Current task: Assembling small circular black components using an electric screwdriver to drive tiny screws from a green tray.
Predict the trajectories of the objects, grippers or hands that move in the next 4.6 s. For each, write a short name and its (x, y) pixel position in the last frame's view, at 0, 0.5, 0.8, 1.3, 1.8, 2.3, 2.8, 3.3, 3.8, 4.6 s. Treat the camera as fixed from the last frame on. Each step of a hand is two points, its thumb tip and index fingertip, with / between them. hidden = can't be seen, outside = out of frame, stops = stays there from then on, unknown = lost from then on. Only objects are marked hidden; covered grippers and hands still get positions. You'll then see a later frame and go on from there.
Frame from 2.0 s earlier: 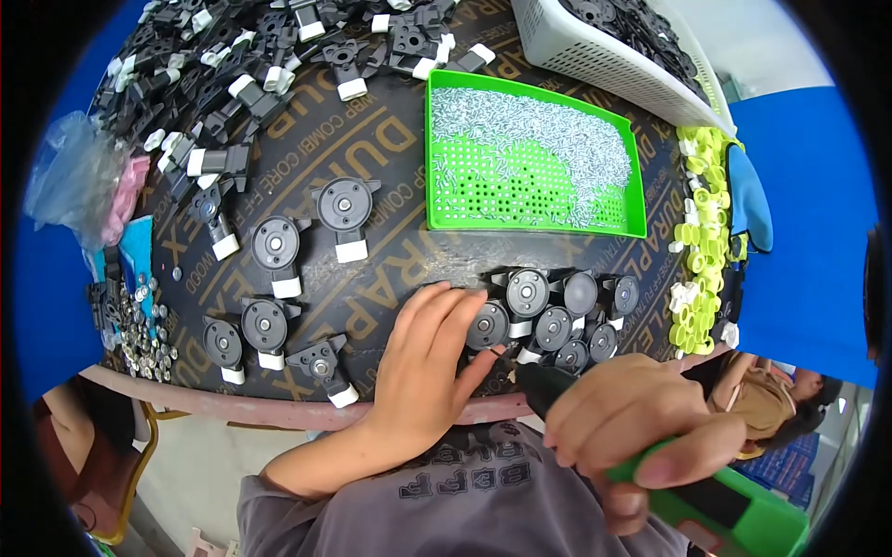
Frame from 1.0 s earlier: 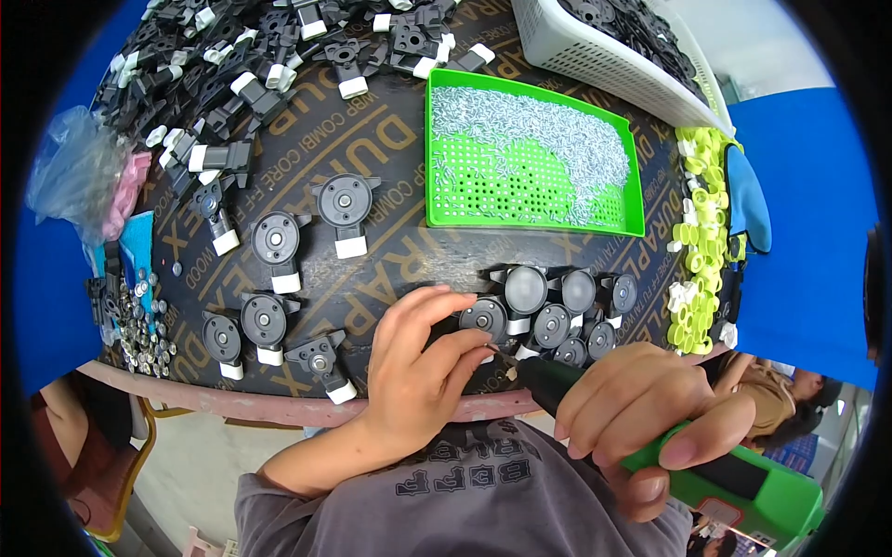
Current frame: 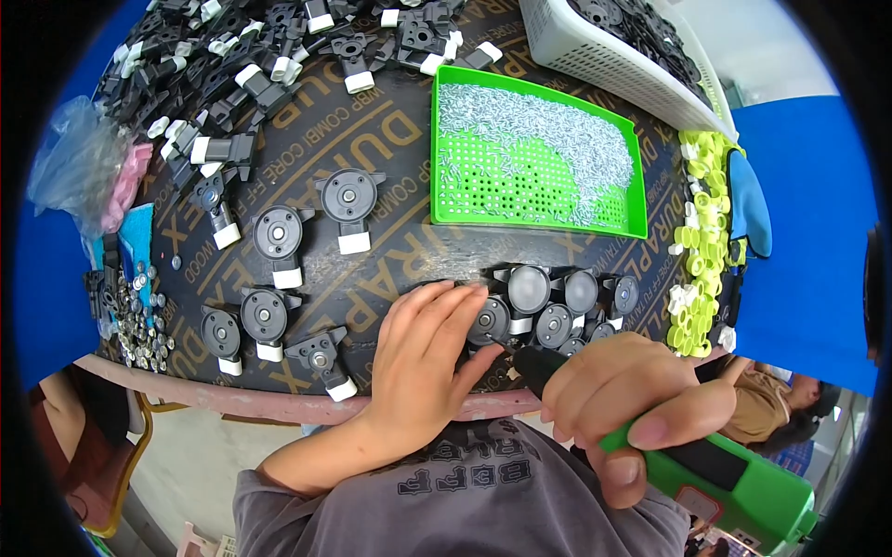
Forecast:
green electric screwdriver: (676, 453) (664, 447) (738, 404) (772, 271) (724, 206) (719, 209) (760, 403) (688, 421) (689, 376) (722, 221)
round black component with white tip: (488, 320) (486, 322) (500, 338) stops
round black component with white tip: (350, 198) (350, 198) (350, 198) (351, 197) (422, 293) (431, 297) (473, 306) stops
left hand: (487, 352)/(481, 292) (495, 347)/(488, 291) (470, 374)/(464, 322) (337, 229)/(333, 161) (374, 322)/(394, 257) (390, 332)/(401, 259) (472, 332)/(456, 268) (479, 331)/(463, 272) (480, 334)/(465, 278) (478, 339)/(457, 281)
right hand: (586, 474)/(654, 432) (574, 450)/(629, 400) (729, 451)/(771, 349) (737, 213)/(761, 182) (649, 156)/(676, 123) (650, 160)/(679, 131) (745, 398)/(786, 343) (591, 407)/(657, 363) (564, 369)/(630, 320) (667, 177)/(695, 149)

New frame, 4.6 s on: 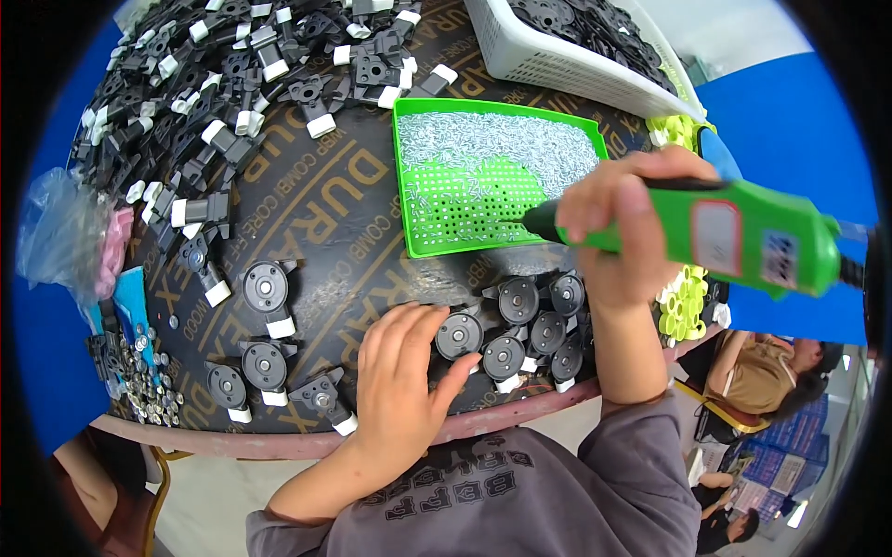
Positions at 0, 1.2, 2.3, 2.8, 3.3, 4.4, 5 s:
green electric screwdriver: (690, 227) (724, 311) (659, 475) (650, 455) (642, 455) (702, 219) (690, 235)
round black component with white tip: (266, 288) (266, 288) (266, 288) (266, 288) (266, 288) (336, 291) (405, 318)
left hand: (470, 360)/(442, 310) (479, 361)/(448, 313) (471, 361)/(455, 309) (470, 361)/(455, 309) (470, 360)/(456, 309) (335, 309)/(318, 256) (416, 350)/(394, 279)
right hand: (629, 191)/(656, 157) (683, 260)/(719, 208) (573, 473)/(637, 430) (554, 446)/(611, 409) (565, 458)/(613, 419) (620, 181)/(643, 156) (615, 196)/(641, 170)

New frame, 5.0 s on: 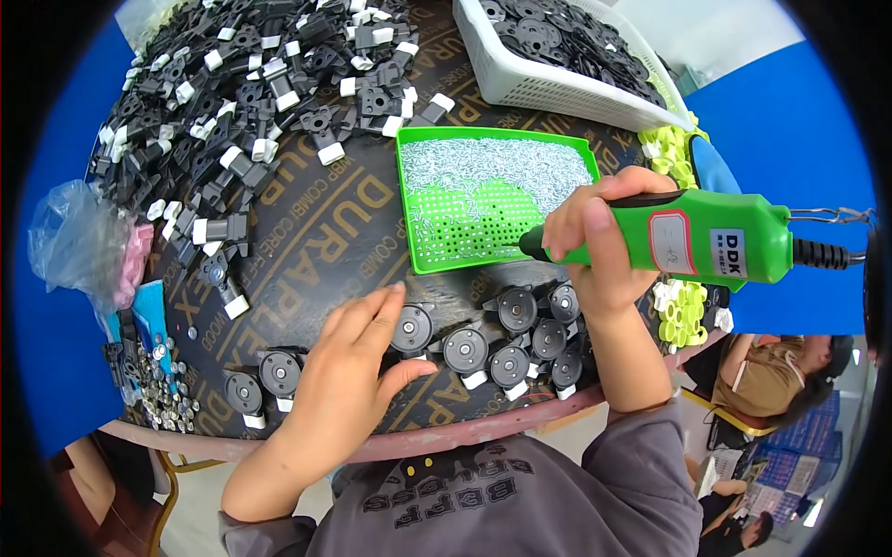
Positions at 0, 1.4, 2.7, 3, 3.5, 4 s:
green electric screwdriver: (662, 235) (666, 277) (653, 218) (646, 230) (580, 417) (545, 410)
round black component with white tip: (410, 329) (425, 334) stops
left hand: (420, 358)/(399, 294) (434, 366)/(420, 306) (438, 372)/(418, 307) (434, 369)/(414, 311) (432, 362)/(418, 309) (436, 359)/(417, 310)
right hand: (590, 207)/(612, 181) (641, 243)/(661, 209) (601, 182)/(628, 156) (592, 193)/(611, 166) (542, 443)/(600, 380) (447, 402)/(486, 362)

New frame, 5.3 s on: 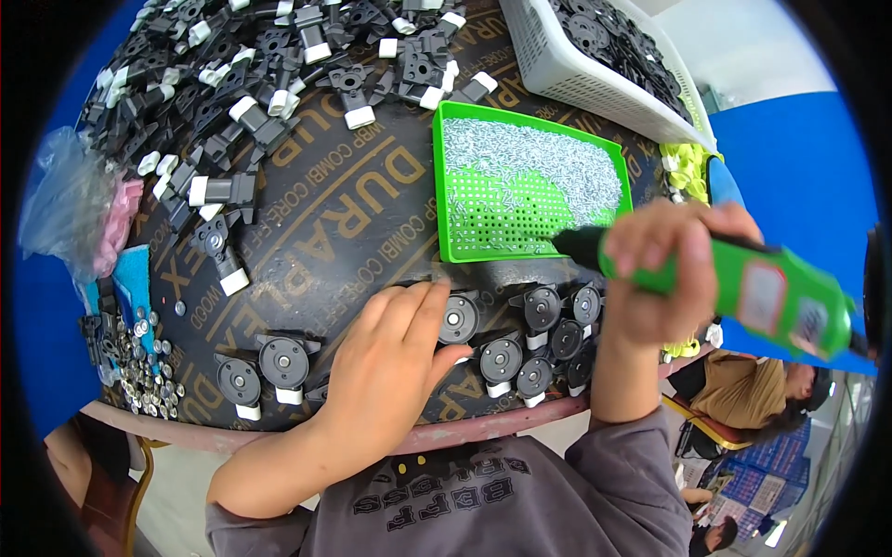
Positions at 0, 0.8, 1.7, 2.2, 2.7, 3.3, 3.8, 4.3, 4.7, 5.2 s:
green electric screwdriver: (718, 278) (642, 455) (747, 317) (702, 252) (712, 269) (653, 429) (714, 299) (688, 251) (656, 443) (642, 439)
round black component with white tip: (457, 319) (461, 316) (489, 357) stops
round black component with white tip: (284, 362) (284, 362) (295, 342) (410, 279) (443, 325) (454, 330) (457, 328) (454, 330) (454, 328) (459, 324)
left hand: (457, 354)/(441, 286) (457, 349)/(447, 289) (296, 368)/(284, 312) (402, 309)/(399, 260) (437, 354)/(438, 303) (437, 359)/(449, 305) (444, 359)/(445, 311) (450, 361)/(440, 309) (444, 359)/(443, 302) (442, 353)/(438, 317)
right hand: (691, 235)/(716, 211) (535, 448)/(589, 419) (732, 269)/(753, 235) (636, 200)/(661, 177) (677, 223)/(702, 197) (537, 424)/(600, 384) (688, 260)/(705, 226) (640, 201)/(659, 175) (627, 467)/(693, 421) (510, 442)/(577, 398)

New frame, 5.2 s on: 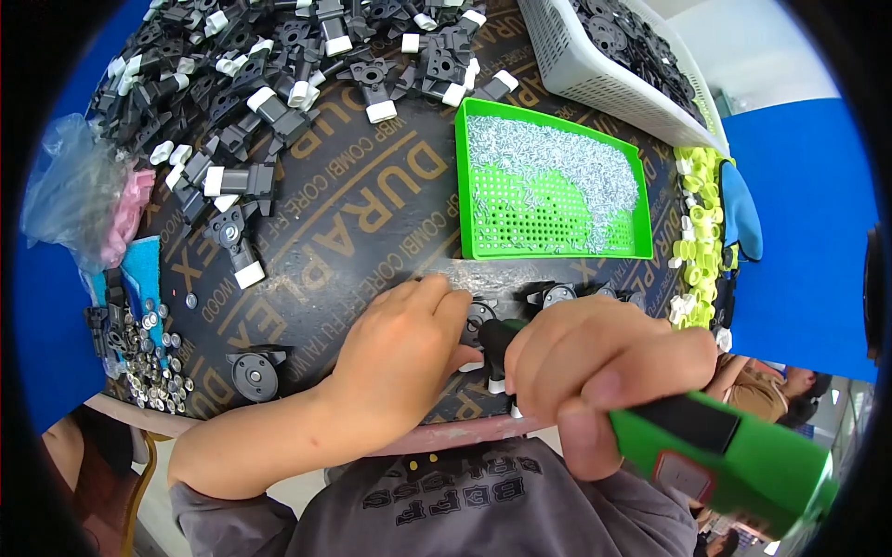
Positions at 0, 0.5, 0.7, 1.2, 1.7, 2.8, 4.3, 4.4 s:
green electric screwdriver: (669, 429) (717, 255) (708, 257) (719, 276) (674, 440) (755, 401) (724, 262) (720, 266)
left hand: (459, 350)/(456, 314) (464, 358)/(459, 307) (460, 359)/(454, 311) (459, 360)/(456, 306) (463, 356)/(464, 302) (477, 305)/(483, 294) (432, 349)/(441, 276) (446, 352)/(451, 283)
right hand: (539, 436)/(608, 389) (672, 202)/(695, 184) (657, 205)/(682, 185) (683, 232)/(706, 209) (595, 468)/(661, 419) (763, 403)/(785, 364) (660, 209)/(686, 196) (666, 213)/(690, 200)

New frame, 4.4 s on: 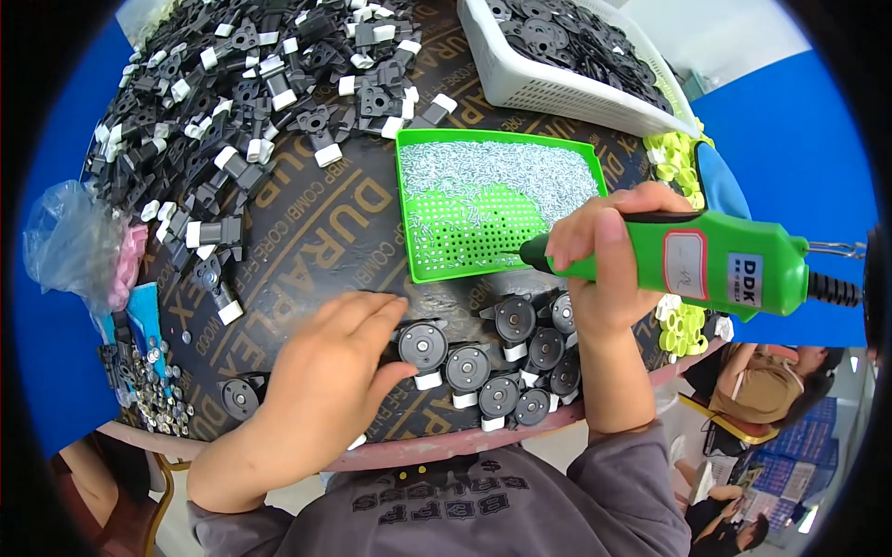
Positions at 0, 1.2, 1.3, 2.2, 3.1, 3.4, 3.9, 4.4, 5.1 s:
green electric screwdriver: (669, 258) (612, 473) (588, 482) (628, 436) (683, 269) (658, 236) (650, 243) (644, 431) (531, 436)
round black component with white tip: (422, 348) (429, 345) (429, 344) (427, 316) (441, 339) stops
round black component with white tip: (240, 398) (240, 398) (240, 398) (240, 398) (358, 322) (386, 337) (389, 345) stops
left hand: (402, 371)/(398, 307) (423, 373)/(422, 323) (419, 372)/(418, 327) (423, 343)/(413, 291) (352, 348)/(354, 298) (394, 366)/(390, 313) (404, 383)/(394, 322) (401, 373)/(398, 318) (398, 371)/(397, 319)
right hand: (598, 211)/(624, 192) (599, 487)/(652, 450) (517, 494)/(582, 456) (597, 425)/(634, 365) (630, 209)/(656, 193) (580, 186)/(608, 165) (589, 189)/(615, 172) (648, 445)/(703, 355) (408, 421)/(424, 384)

